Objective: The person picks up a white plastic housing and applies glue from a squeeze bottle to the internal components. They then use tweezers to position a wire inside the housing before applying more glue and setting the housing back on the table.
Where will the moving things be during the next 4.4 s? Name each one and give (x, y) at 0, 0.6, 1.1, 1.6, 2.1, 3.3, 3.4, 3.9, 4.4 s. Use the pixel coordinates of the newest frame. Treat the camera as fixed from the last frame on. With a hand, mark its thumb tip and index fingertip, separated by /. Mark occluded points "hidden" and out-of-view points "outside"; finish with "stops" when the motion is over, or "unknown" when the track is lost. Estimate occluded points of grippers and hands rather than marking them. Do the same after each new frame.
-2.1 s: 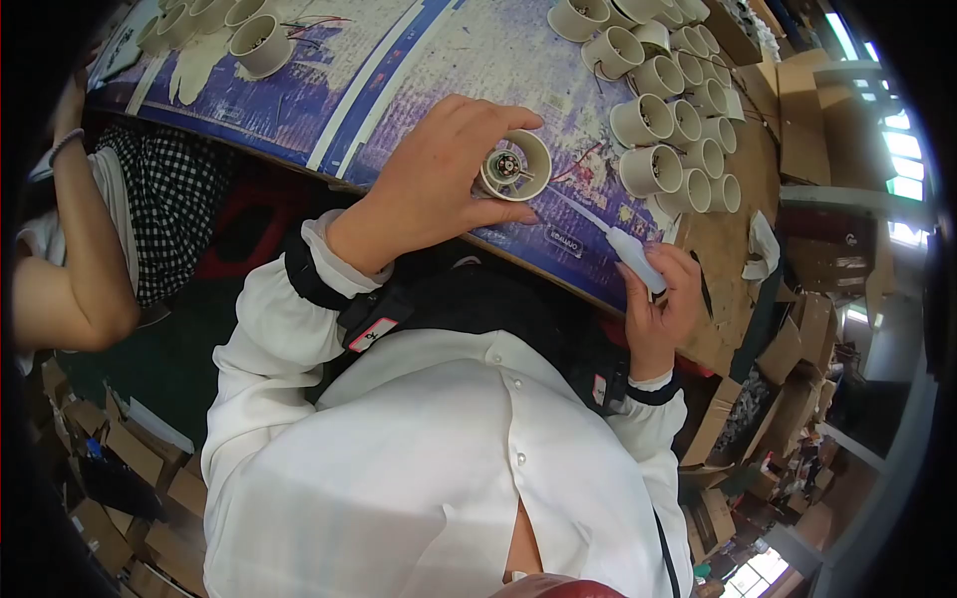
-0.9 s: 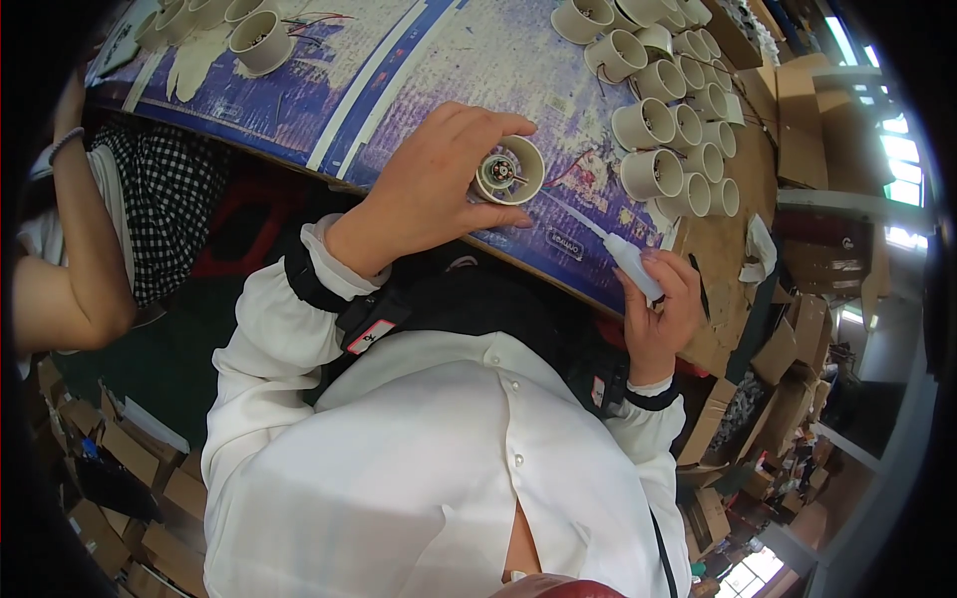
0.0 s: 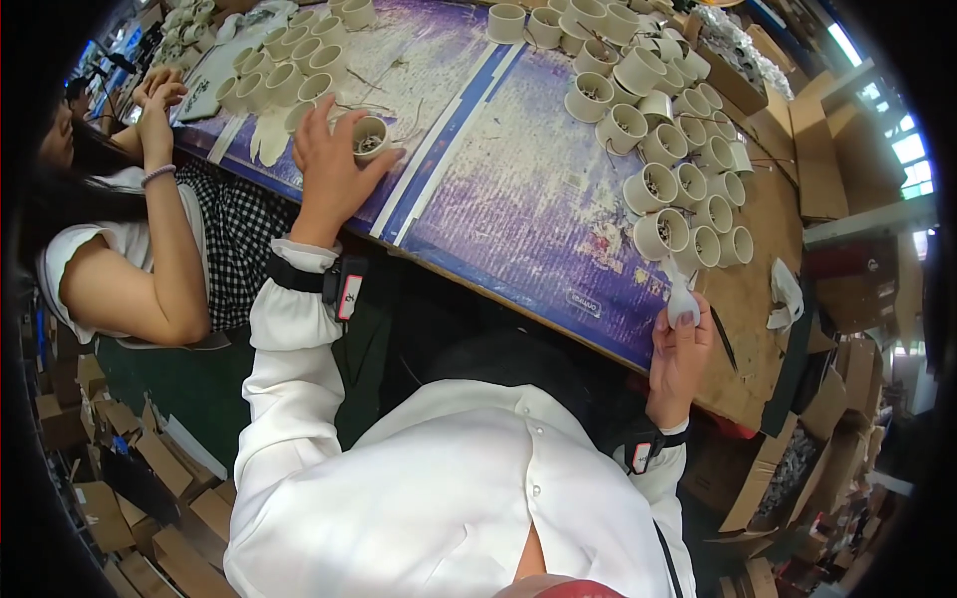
white plastic housing with wires: (368, 139) (312, 107) stops
white plastic housing with wires: hidden hidden hidden hidden hidden hidden hidden (606, 154) (551, 212)
white plastic housing with wires: hidden hidden hidden hidden hidden outside outside (629, 203) (625, 200)
glue squeeze bottle: (682, 303) (674, 300) (660, 301) (645, 274) (683, 291) (669, 315) (670, 316) (680, 306) (696, 320)
left hand: (391, 153)/(362, 111) (342, 115)/(295, 74) (368, 111)/(321, 67) (593, 300)/(610, 243) (626, 200)/(648, 172) outside outside (595, 177)/(618, 177) (541, 221)/(574, 180)
right hand: (686, 311)/(681, 292) (675, 305)/(675, 288) (665, 313)/(658, 281) (641, 297)/(655, 265) (672, 303)/(692, 292) (663, 318)/(692, 303) (665, 319)/(694, 303) (670, 311)/(700, 296) (673, 345)/(723, 336)

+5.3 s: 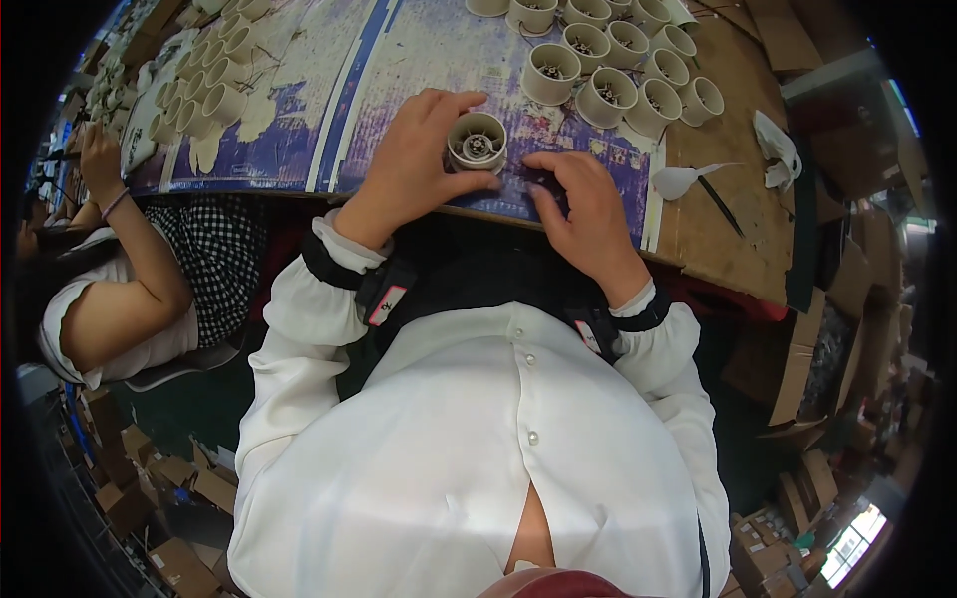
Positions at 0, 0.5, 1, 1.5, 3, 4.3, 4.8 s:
white plastic housing with wires: (476, 145) (488, 164) (476, 151) (481, 141) (488, 155) (482, 145) (484, 146)
left hand: (483, 173)/(486, 98) (497, 185)/(504, 131) (498, 186)/(494, 117) (449, 119)/(494, 118) (479, 138)/(503, 121) (500, 171)/(496, 102) (504, 177)/(499, 106)
right hand: (533, 193)/(533, 161) (528, 179)/(528, 165) (539, 179)/(540, 166) (532, 156)/(528, 128) (529, 174)/(537, 145) (539, 179)/(545, 171) (528, 183)/(537, 167)

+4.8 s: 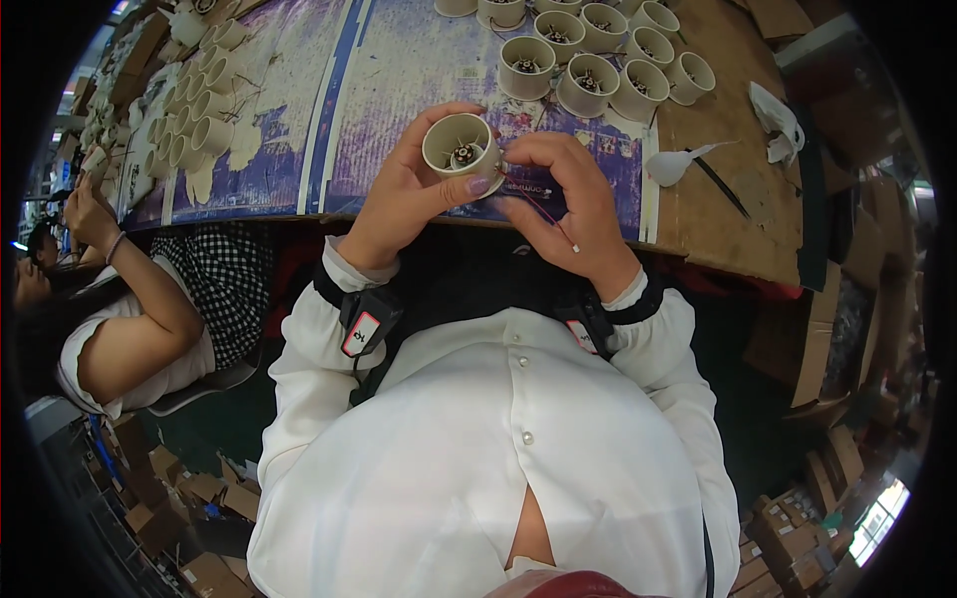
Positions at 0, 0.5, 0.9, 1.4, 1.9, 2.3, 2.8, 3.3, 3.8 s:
black tweezers: (722, 185) (722, 185) (722, 185) (722, 185) (722, 185) (774, 199) (567, 148) (488, 111) (471, 120)
left hand: (484, 182)/(474, 108) (488, 193)/(476, 115) (458, 149)/(462, 107) (485, 174)/(459, 118) (482, 172)/(458, 117) (481, 165)/(458, 113) (488, 164)/(465, 112) stops
right hand: (512, 185)/(517, 168) (516, 179)/(521, 167) (511, 180)/(512, 172) (522, 202)/(511, 192) (714, 210)/(714, 195) (775, 223)/(778, 203) (559, 168)/(552, 151) (499, 135)/(498, 124) (484, 137)/(480, 127)

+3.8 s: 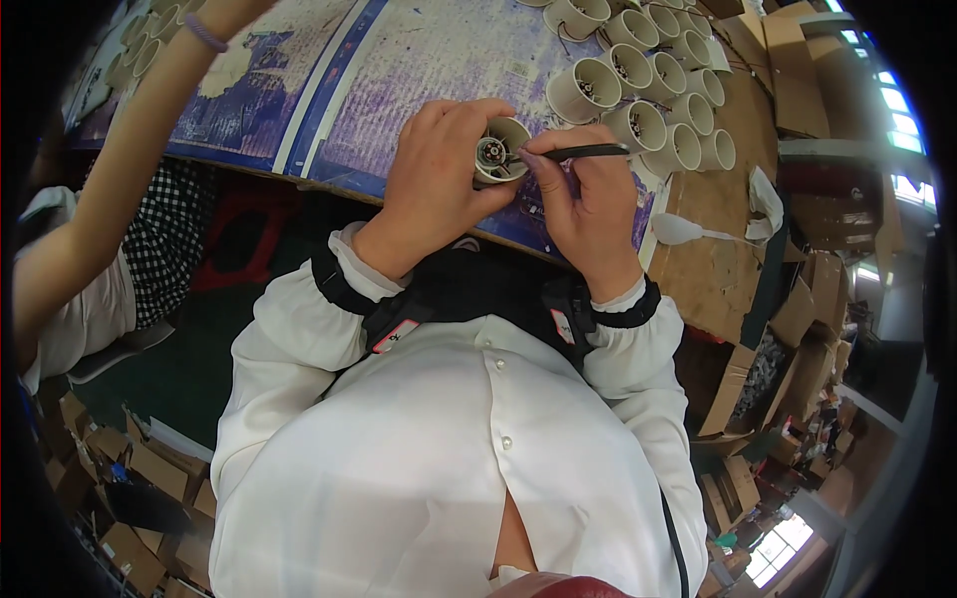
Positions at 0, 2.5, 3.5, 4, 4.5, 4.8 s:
black tweezers: (573, 152) (586, 158) (589, 163) (584, 159) (575, 163) (583, 161)

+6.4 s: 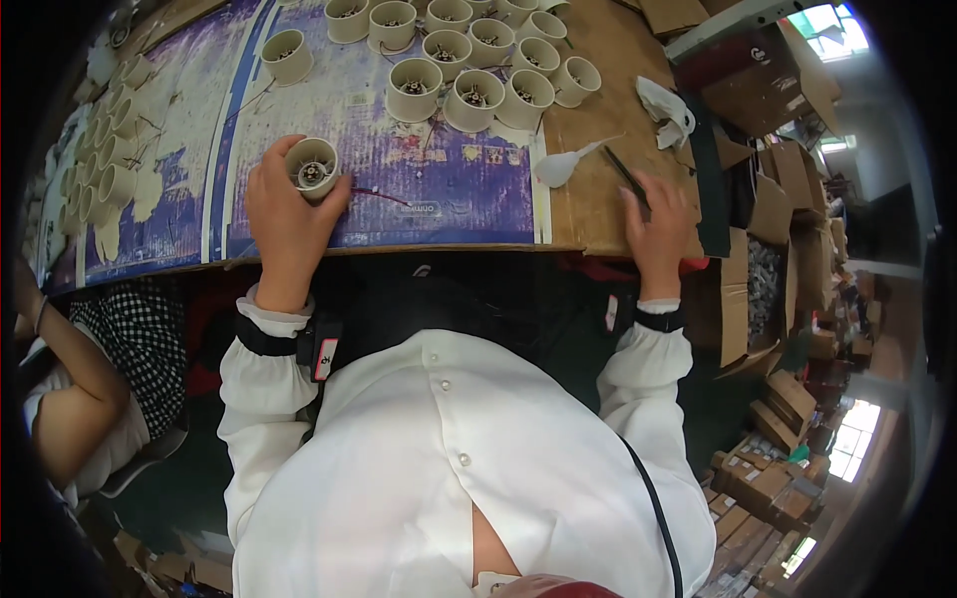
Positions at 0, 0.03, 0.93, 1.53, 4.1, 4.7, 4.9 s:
white plastic housing with wires: (311, 167) (309, 167) (307, 169) (308, 168) hidden (296, 169) (291, 169)
glue squeeze bottle: (556, 169) (556, 169) (473, 189) hidden (462, 190) (467, 190) (499, 179)
right hand: (629, 192)/(637, 173) (619, 190)/(629, 168) (466, 204)/(477, 171) unknown

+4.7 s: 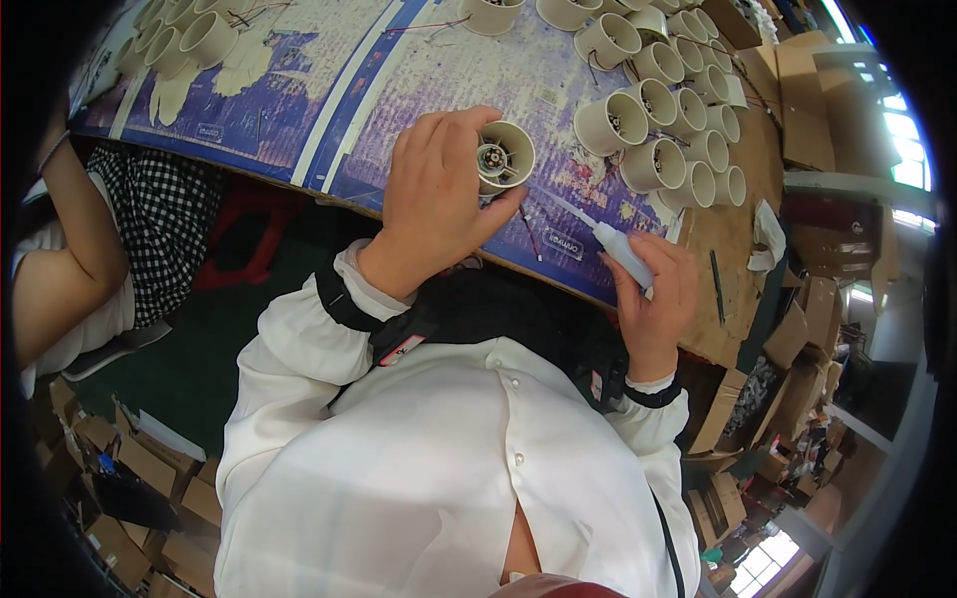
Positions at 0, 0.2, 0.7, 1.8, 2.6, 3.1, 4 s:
white plastic housing with wires: (501, 155) (501, 156) (338, 74) (220, 50) stops
white plastic housing with wires: (492, 13) (492, 13) (492, 13) hidden (462, 150) (463, 158) (473, 170)
glue squeeze bottle: (622, 254) (644, 253) (663, 247) (646, 250) (624, 242) (611, 239) (606, 241)
left hand: (510, 187)/(498, 118) (514, 187)/(499, 114) (371, 94)/(333, 44) (495, 70)/(456, 58) (470, 187)/(466, 110) (472, 192)/(471, 116) (492, 209)/(491, 137)
right hand: (610, 257)/(635, 239) (628, 259)/(652, 241) (643, 254)/(665, 235) (627, 258)/(648, 235) (604, 249)/(623, 229) (593, 245)/(613, 225) (591, 248)/(611, 226)

